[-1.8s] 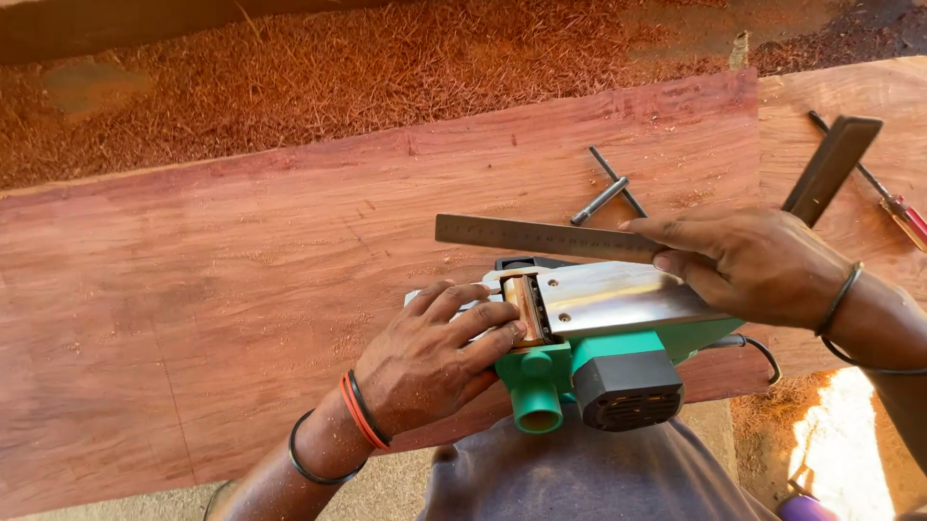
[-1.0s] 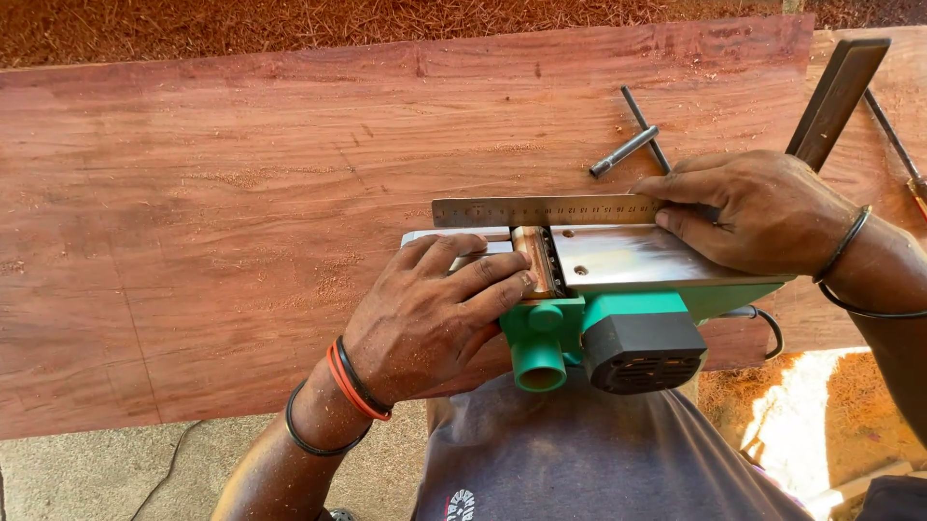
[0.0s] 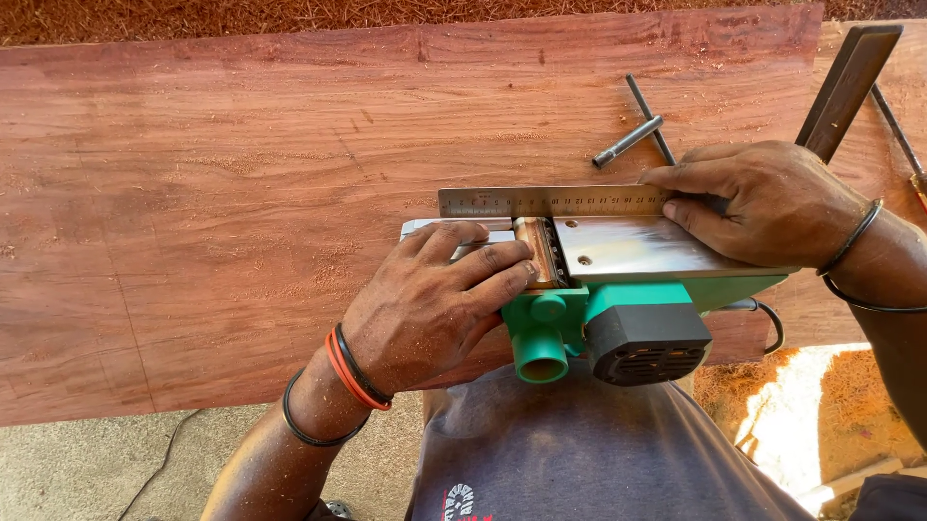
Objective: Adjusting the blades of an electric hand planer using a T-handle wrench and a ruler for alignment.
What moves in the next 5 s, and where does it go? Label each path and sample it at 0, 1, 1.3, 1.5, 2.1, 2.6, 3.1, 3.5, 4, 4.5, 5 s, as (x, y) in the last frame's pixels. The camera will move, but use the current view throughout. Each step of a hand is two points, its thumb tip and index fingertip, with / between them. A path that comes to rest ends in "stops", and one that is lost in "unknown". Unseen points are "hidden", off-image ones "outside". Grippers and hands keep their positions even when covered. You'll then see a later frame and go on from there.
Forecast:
steel try square ruler with black handle: (616, 200) (611, 194) (610, 187) (610, 187) (610, 184) stops
left hand: (505, 314)/(529, 271) (505, 312)/(525, 269) (502, 312)/(529, 264) (498, 312)/(526, 262) (498, 311)/(527, 264) (499, 309)/(531, 264) (503, 304)/(535, 262) (501, 295)/(541, 260) (499, 296)/(540, 259) (498, 295)/(539, 258) (501, 303)/(530, 260)
right hand: (667, 212)/(652, 182) (674, 208)/(651, 177) (675, 202)/(652, 178) (677, 199)/(652, 171) (676, 197)/(659, 176) (673, 196)/(658, 175) stops

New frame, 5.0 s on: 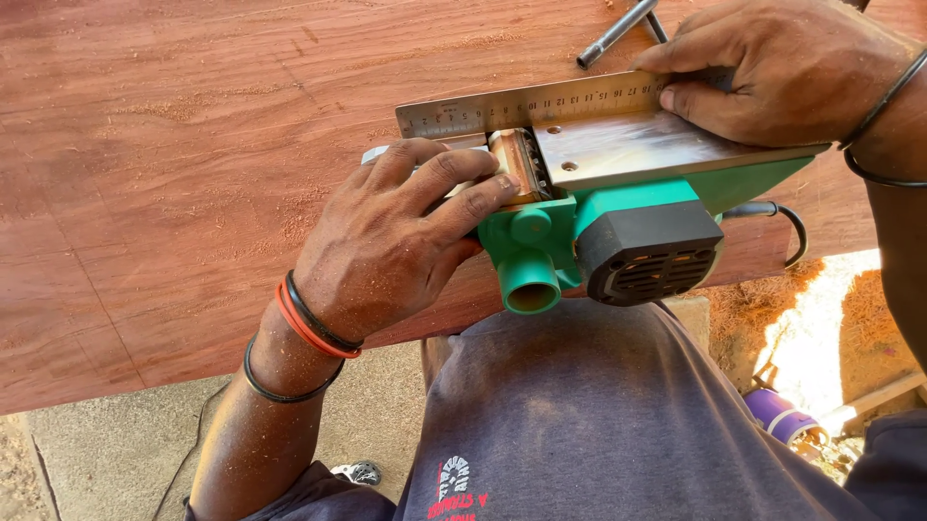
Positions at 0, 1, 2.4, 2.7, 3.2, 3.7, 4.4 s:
left hand: (485, 243)/(512, 185) (472, 247)/(459, 167) (482, 247)/(514, 178) (482, 236)/(520, 170) (481, 233)/(524, 168) (495, 245)/(485, 157) (479, 241)/(446, 163)

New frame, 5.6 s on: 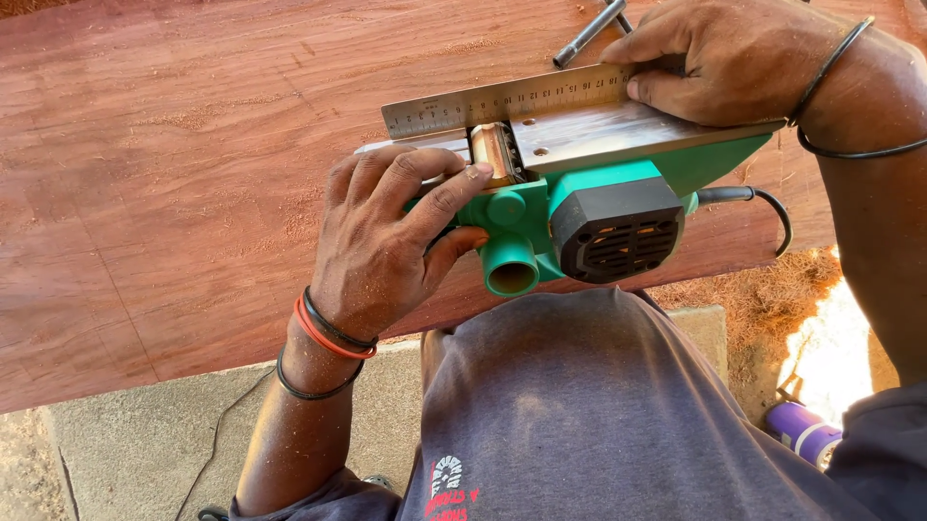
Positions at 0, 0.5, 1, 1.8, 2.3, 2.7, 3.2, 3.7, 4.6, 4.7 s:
green electric hand planer: (562, 179) (558, 176) (560, 190) (566, 178) (567, 187) (574, 181) (560, 177) (542, 177) stops
steel try square ruler with black handle: (577, 88) (574, 85) (571, 97) outside outside outside stops
metal T-handle wrench: (597, 25) (597, 25) (597, 25) (597, 25) (597, 25) (587, 19) (523, 44) (510, 127) (514, 123) (522, 137)
left hand: (481, 244)/(487, 176) (477, 241)/(489, 171) (480, 251)/(489, 186) (486, 261)/(485, 182) (504, 279)/(522, 184) (506, 274)/(517, 201) (499, 259)/(495, 203) (480, 242)/(487, 202) stops
right hand: (635, 91)/(610, 66) (632, 89)/(607, 65) (636, 102)/(608, 80) outside outside (581, 26)/(626, 6) (569, 81)/(564, 61) (573, 137)/(529, 144) (591, 140)/(520, 138) (593, 153)/(530, 149)

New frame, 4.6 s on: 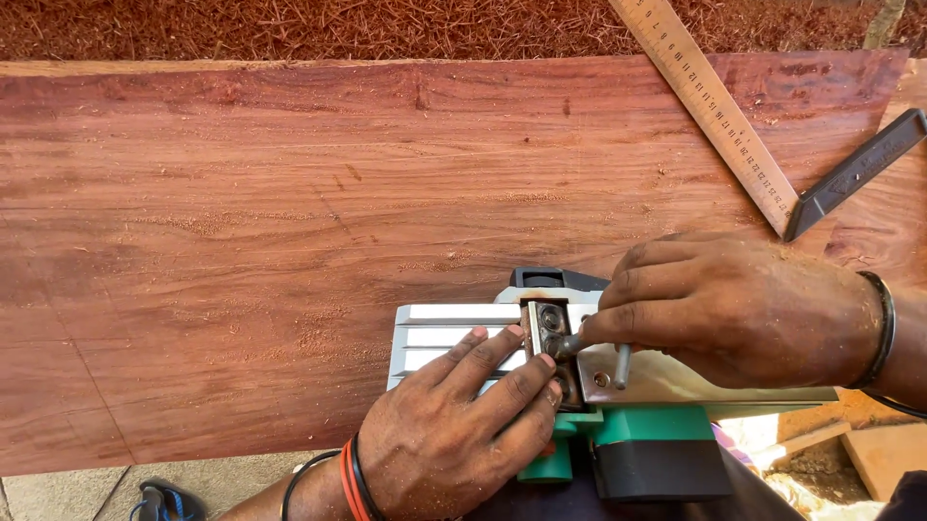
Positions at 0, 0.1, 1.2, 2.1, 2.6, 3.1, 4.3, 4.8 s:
green electric hand planer: (605, 382) (605, 382) (613, 391) (615, 388) (627, 384) (632, 374) (626, 377) (621, 385)
metal T-handle wrench: (597, 342) (597, 341) (619, 380) (623, 378) (688, 201) (662, 198) (694, 206) (669, 295)
left hand: (539, 438)/(547, 391) (538, 437)/(546, 390) (552, 448)/(551, 394) (556, 444)/(554, 388) (554, 441)/(596, 390) (544, 417)/(593, 372) (556, 442)/(539, 376) (539, 450)/(577, 380)
right hand: (659, 344)/(591, 330) (654, 345)/(594, 330) (664, 375)/(618, 362) (670, 380)/(612, 369) (700, 172)/(696, 154) (667, 184)/(693, 163) (708, 213)/(710, 188) (685, 305)/(668, 275)

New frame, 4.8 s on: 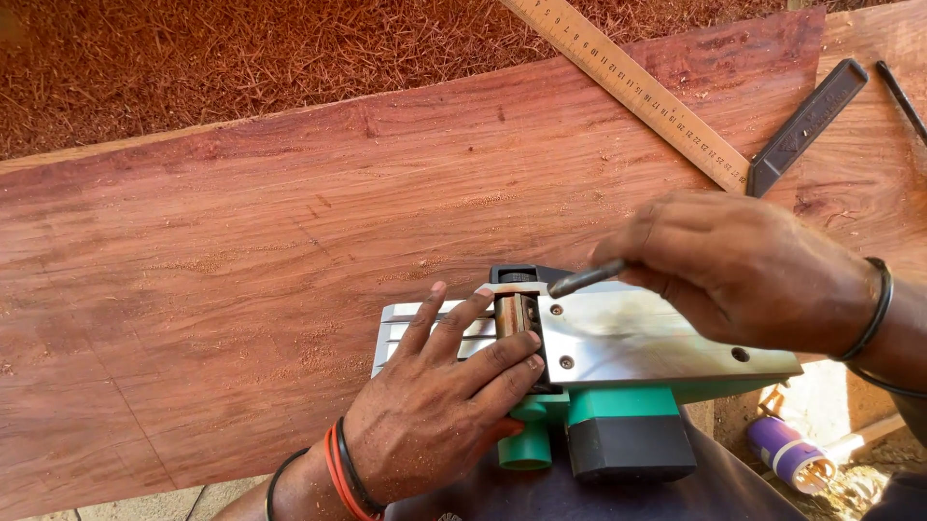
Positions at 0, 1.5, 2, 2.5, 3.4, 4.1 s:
green electric hand planer: (582, 365) (570, 370) (574, 372) (570, 372) stops
metal T-handle wrench: (598, 274) (553, 298) (552, 297) (547, 308) (545, 374) (549, 370)
left hand: (514, 433)/(539, 363) (506, 425)/(521, 378) (508, 429)/(523, 379) (506, 421)/(522, 382) (508, 431)/(516, 384) (509, 446)/(513, 375)
right hand: (629, 283)/(609, 257) (590, 302)/(534, 280) (590, 281)/(523, 249) (528, 320)/(562, 280) (544, 392)/(587, 345) (601, 416)/(542, 380)

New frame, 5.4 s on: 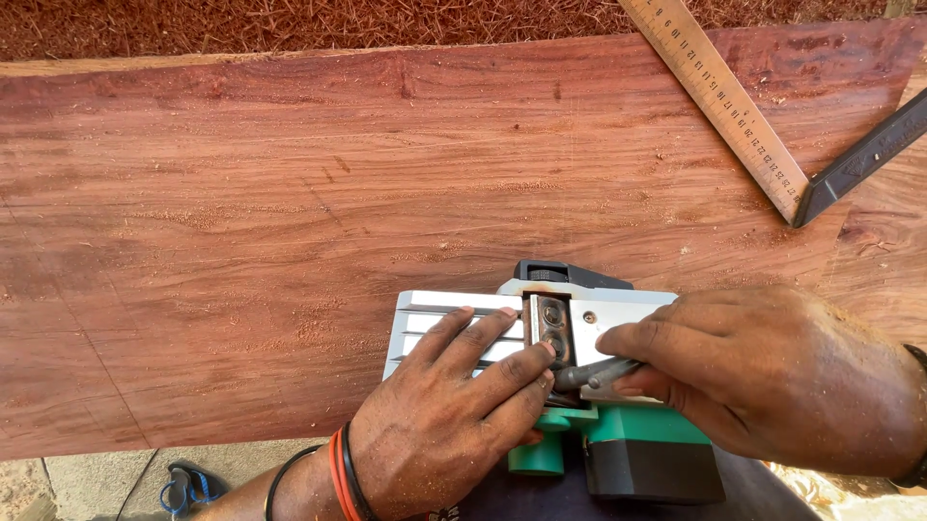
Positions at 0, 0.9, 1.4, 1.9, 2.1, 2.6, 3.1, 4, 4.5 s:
green electric hand planer: (597, 382) (593, 384) (589, 382) (590, 375) (594, 375) (584, 378) (576, 380) stops
metal T-handle wrench: (600, 372) (590, 391) (586, 389) (568, 378) (566, 376) (556, 377) (551, 374) (557, 381) (558, 382)
left hand: (521, 429)/(540, 383) (532, 455)/(519, 315) (540, 417)/(529, 300) (529, 413)/(509, 311) (530, 410)/(512, 310) (521, 403)/(511, 300) (518, 405)/(508, 309) stops
right hand: (647, 405)/(616, 343) (640, 417)/(605, 369) (634, 420)/(601, 374) (608, 397)/(575, 351) (606, 402)/(575, 357) (601, 400)/(578, 357) (598, 399)/(580, 357) (595, 406)/(578, 358) (590, 406)/(582, 369)

